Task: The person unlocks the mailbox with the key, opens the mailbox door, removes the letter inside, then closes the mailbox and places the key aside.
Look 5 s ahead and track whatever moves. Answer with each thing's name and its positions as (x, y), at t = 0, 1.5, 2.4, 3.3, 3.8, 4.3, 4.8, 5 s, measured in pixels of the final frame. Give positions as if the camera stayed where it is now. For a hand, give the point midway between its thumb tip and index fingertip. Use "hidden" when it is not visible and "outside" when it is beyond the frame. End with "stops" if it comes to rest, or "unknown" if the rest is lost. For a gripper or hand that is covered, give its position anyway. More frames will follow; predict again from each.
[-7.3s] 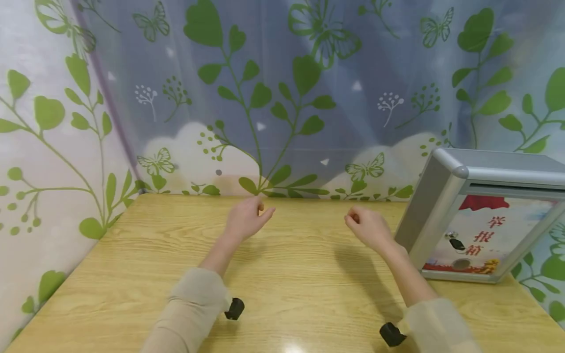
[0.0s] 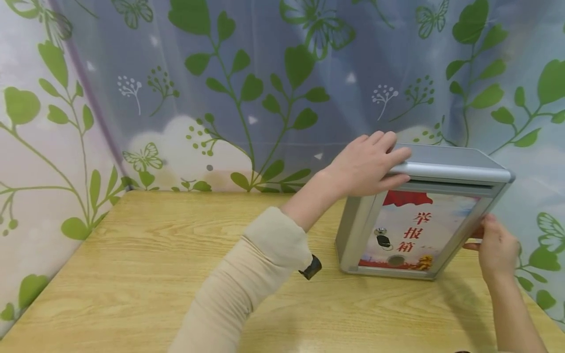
silver metal mailbox: (417, 212) (389, 208) (365, 204) (347, 200) (343, 197) (337, 192) stops
left hand: (398, 169) (368, 164) (344, 159) (325, 155) (318, 152) (315, 147) (319, 147) (319, 147)
right hand: (468, 219) (438, 213) (415, 209) (396, 204) (389, 199) (384, 195) stops

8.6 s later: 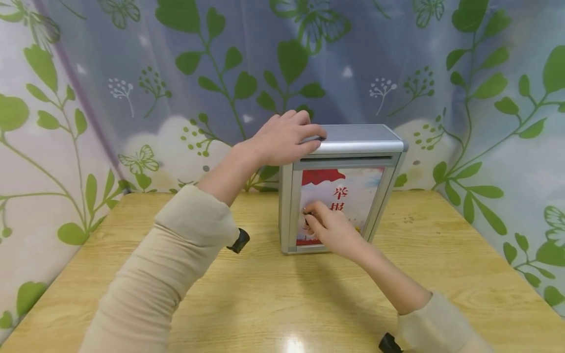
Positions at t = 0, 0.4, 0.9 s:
black-headed key on ring: (308, 218) (309, 218) (316, 229)
right hand: (304, 213) (305, 216) (312, 227)

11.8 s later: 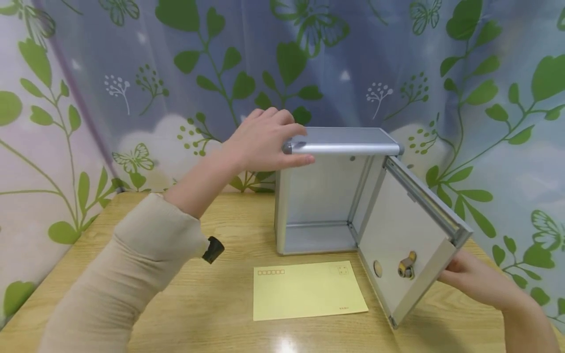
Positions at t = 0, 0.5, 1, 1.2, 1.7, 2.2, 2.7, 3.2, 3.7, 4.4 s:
black-headed key on ring: hidden hidden hidden (386, 275) (341, 257) (326, 244) (314, 232) (310, 225) (308, 220) (307, 217)
left hand: (308, 150) (317, 154) (317, 147) stops

